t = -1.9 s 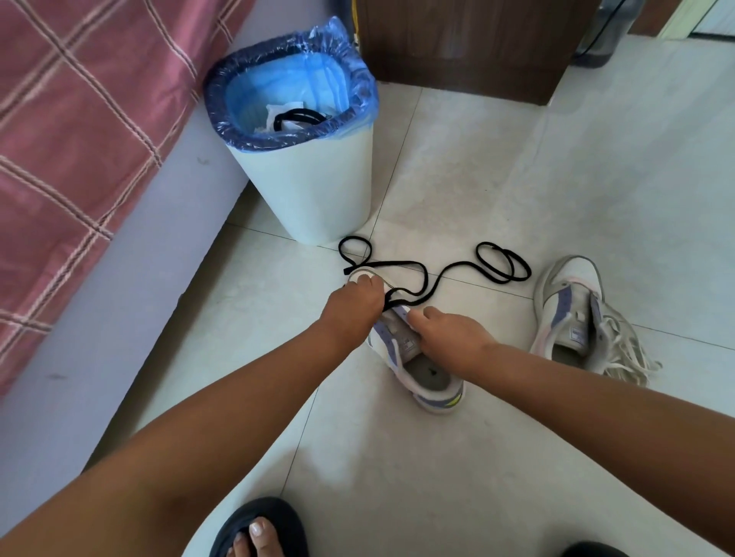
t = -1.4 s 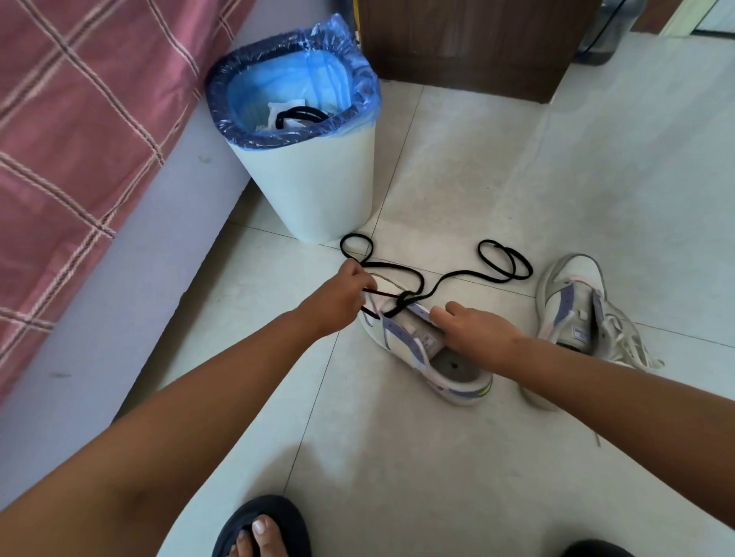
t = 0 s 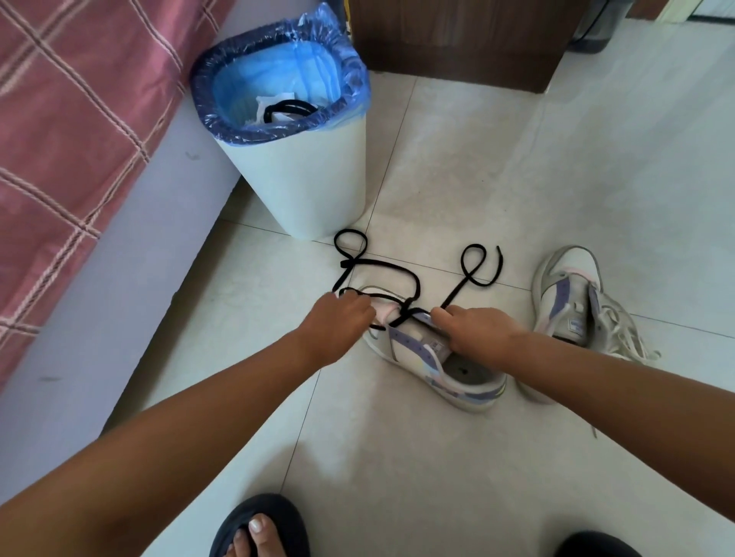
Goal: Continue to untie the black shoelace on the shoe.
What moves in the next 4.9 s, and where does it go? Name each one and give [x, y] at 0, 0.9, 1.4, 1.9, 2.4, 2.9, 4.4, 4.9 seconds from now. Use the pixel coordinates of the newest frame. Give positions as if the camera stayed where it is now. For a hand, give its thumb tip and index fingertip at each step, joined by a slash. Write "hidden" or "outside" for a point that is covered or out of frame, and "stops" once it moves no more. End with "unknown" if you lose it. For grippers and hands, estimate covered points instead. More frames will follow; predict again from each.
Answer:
black shoelace: [404, 287] [353, 291] [358, 265] [332, 305] [317, 305] stops
white and purple sneaker: [434, 354] [445, 349] [448, 355] [480, 373] [482, 378] [482, 380] [487, 372] [484, 368]
left hand: [330, 334]/[347, 318] [234, 300]/[245, 289] [403, 282]/[410, 277] [204, 267]/[215, 254] [408, 316]/[402, 301] [412, 326]/[406, 312] [426, 302]/[443, 299] [438, 351]/[427, 337]
right hand: [454, 328]/[438, 315] [465, 324]/[450, 310] [461, 329]/[441, 310] [497, 351]/[489, 344] [497, 356]/[494, 347] [490, 354]/[487, 342] [498, 345]/[498, 336] [492, 343]/[493, 336]

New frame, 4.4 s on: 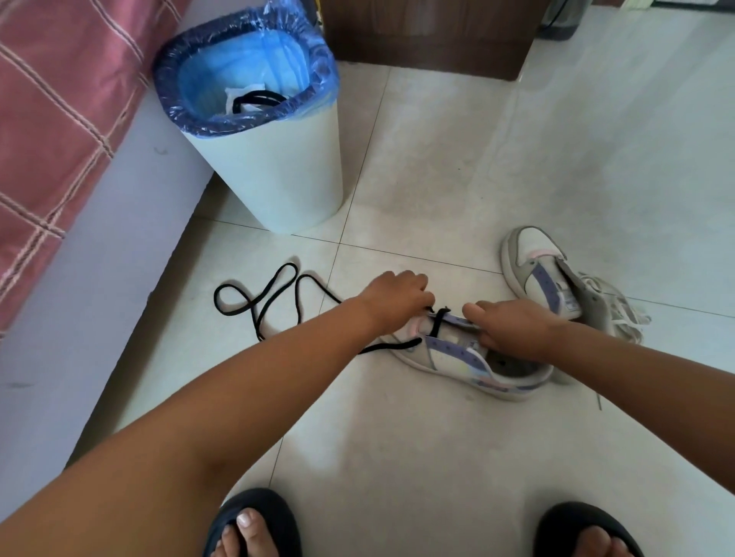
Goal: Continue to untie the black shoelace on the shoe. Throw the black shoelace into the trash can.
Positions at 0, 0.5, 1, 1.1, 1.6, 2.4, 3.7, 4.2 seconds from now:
black shoelace: [299, 301] [298, 300] [307, 297] [310, 302] [290, 297] [283, 285] [289, 157] [312, 152]
white and purple sneaker: [469, 356] [466, 352] [457, 350] [449, 349] [476, 363] [500, 292] [472, 296] [472, 296]
left hand: [406, 290]/[423, 287] [419, 338]/[409, 325] [316, 305]/[316, 301] [297, 296]/[300, 294] [299, 302]/[287, 281] [268, 261]/[281, 257] [275, 63]/[285, 23] [228, 137]/[225, 108]
right hand: [477, 329]/[477, 321] [471, 328]/[473, 320] [472, 334]/[467, 321] [468, 335]/[463, 322] [495, 355]/[501, 347] [524, 276]/[538, 278] [322, 219]/[327, 114] [362, 108]/[345, 135]

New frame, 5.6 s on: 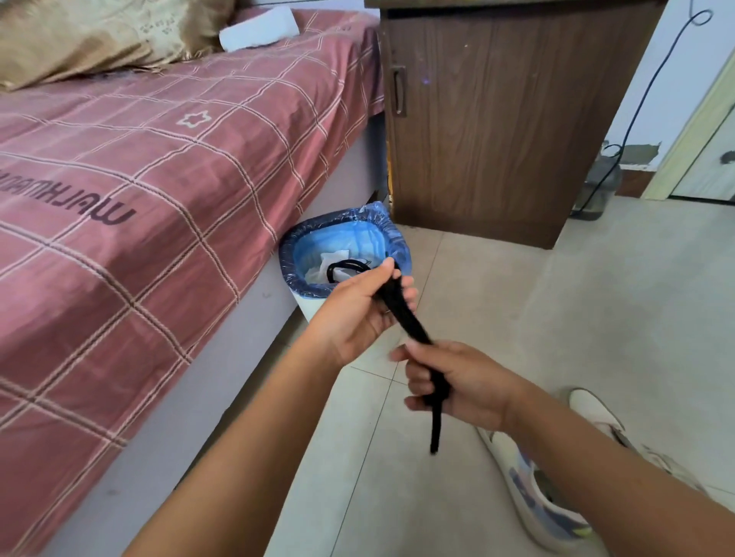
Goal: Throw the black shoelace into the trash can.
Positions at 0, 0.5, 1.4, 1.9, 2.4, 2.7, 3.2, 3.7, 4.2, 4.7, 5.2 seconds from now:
black shoelace: [416, 333] [441, 317] [450, 296] [350, 238] [335, 273] stops
white and purple sneaker: [535, 488] [535, 488] [535, 488] [535, 488] [535, 488] [535, 488] [518, 440] [502, 429] [489, 456] stops
white shoelace: [692, 510] [692, 510] [692, 510] [692, 510] [692, 510] [692, 510] [712, 536] outside outside outside outside
left hand: [394, 262]/[400, 278] [474, 350]/[468, 364] [342, 428]/[346, 412] [318, 332]/[334, 330] [459, 437]/[469, 449] [593, 504]/[571, 499] [554, 539]/[566, 471] [582, 508]/[573, 478] outside [691, 354]/[685, 381] [713, 384]/[701, 409]
right hand: [406, 338]/[401, 354] [463, 253]/[454, 285] [447, 237]/[437, 255] [332, 244]/[337, 245] [535, 323]/[533, 330] [681, 485]/[676, 485] outside outside outside outside [730, 381]/outside

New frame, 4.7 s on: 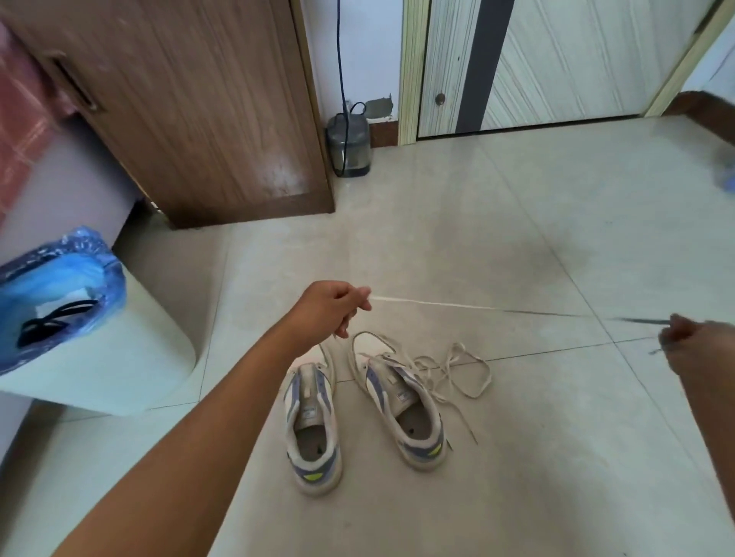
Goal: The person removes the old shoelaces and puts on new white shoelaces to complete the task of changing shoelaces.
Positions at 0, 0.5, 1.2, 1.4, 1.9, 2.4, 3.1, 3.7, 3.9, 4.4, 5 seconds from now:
white and purple sneaker: [399, 400] [399, 400] [399, 400] [399, 400] [395, 385] [315, 410] stops
white shoelace: [482, 308] [416, 351] [403, 296] [388, 313] [345, 357] [289, 336] [235, 350] [239, 372] [233, 354] [257, 316] [238, 374]
left hand: [370, 288]/[370, 311] [376, 309]/[373, 332] [250, 307]/[255, 329] [277, 368]/[267, 385] [290, 426]/[288, 431] [115, 445]/[104, 478] [183, 376]/[193, 397] [228, 373]/[228, 405] [176, 373]/[179, 394] [87, 396]/[82, 417] [150, 386]/[165, 389]
right hand: [691, 314]/[669, 311] [380, 303]/[395, 332] [531, 234]/[523, 234] [415, 323]/[422, 327] [416, 374]/[426, 369] [390, 304]/[390, 319] [288, 329]/[293, 345] [258, 367]/[258, 384] [294, 341]/[293, 358] [410, 249]/[416, 252] [300, 336]/[294, 353]

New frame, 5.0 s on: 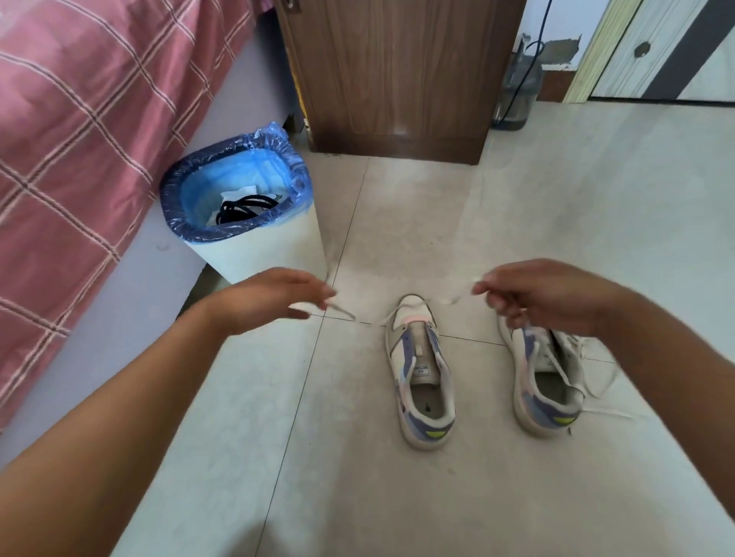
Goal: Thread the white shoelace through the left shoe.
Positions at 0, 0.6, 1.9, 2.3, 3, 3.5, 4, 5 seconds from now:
white shoelace: [413, 301] [411, 295] [458, 190] [451, 249] [442, 278] stops
left hand: [332, 288]/[338, 295] [323, 285]/[322, 301] [372, 182]/[363, 205] [389, 357]/[401, 371] [383, 380]/[384, 384] [383, 387]/[382, 380] [382, 389]/[383, 380] [393, 384]/[388, 382]
right hand: [483, 281]/[474, 296] [487, 302]/[494, 320] [536, 199]/[535, 203] [440, 358]/[440, 365] [440, 380]/[439, 370] [436, 385]/[436, 373] [429, 383]/[432, 380] [429, 382]/[437, 386]

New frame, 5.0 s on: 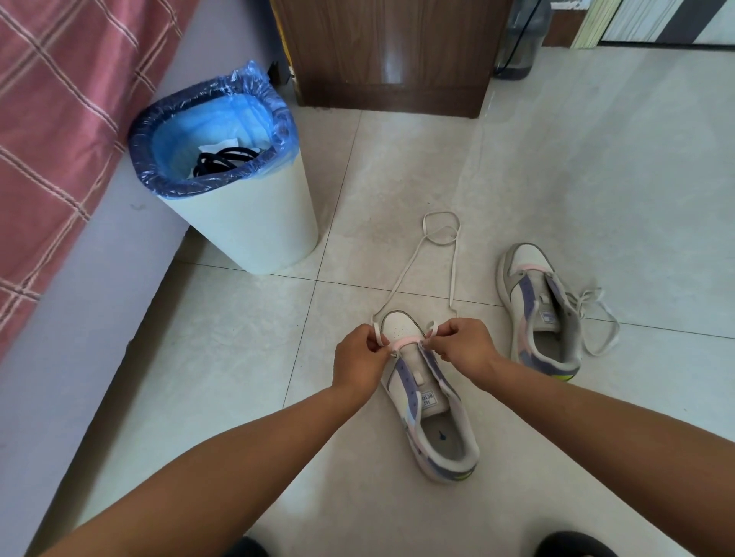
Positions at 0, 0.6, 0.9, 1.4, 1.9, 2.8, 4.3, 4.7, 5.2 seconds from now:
white and purple sneaker: [427, 397] [427, 399] [429, 399] [428, 398] [428, 399] [429, 398] [389, 367] [399, 380] [399, 380]
white shoelace: [436, 241] [437, 244] [437, 244] [437, 244] [436, 245] [434, 246] [412, 271] [414, 261] [413, 259]
left hand: [389, 346]/[384, 344] [413, 357]/[393, 344] [418, 372]/[397, 344] [406, 359]/[386, 342] [399, 360]/[395, 346] [400, 354]/[387, 347] [393, 396]/[382, 405] [396, 337]/[398, 334] [392, 331]/[401, 341]
right hand: [426, 344]/[434, 347] [419, 354]/[428, 318] [429, 364]/[427, 351] [424, 347]/[417, 317] [445, 377]/[435, 369] [412, 346]/[411, 350] [408, 384]/[401, 383] [409, 339]/[404, 343] [395, 329]/[394, 324]

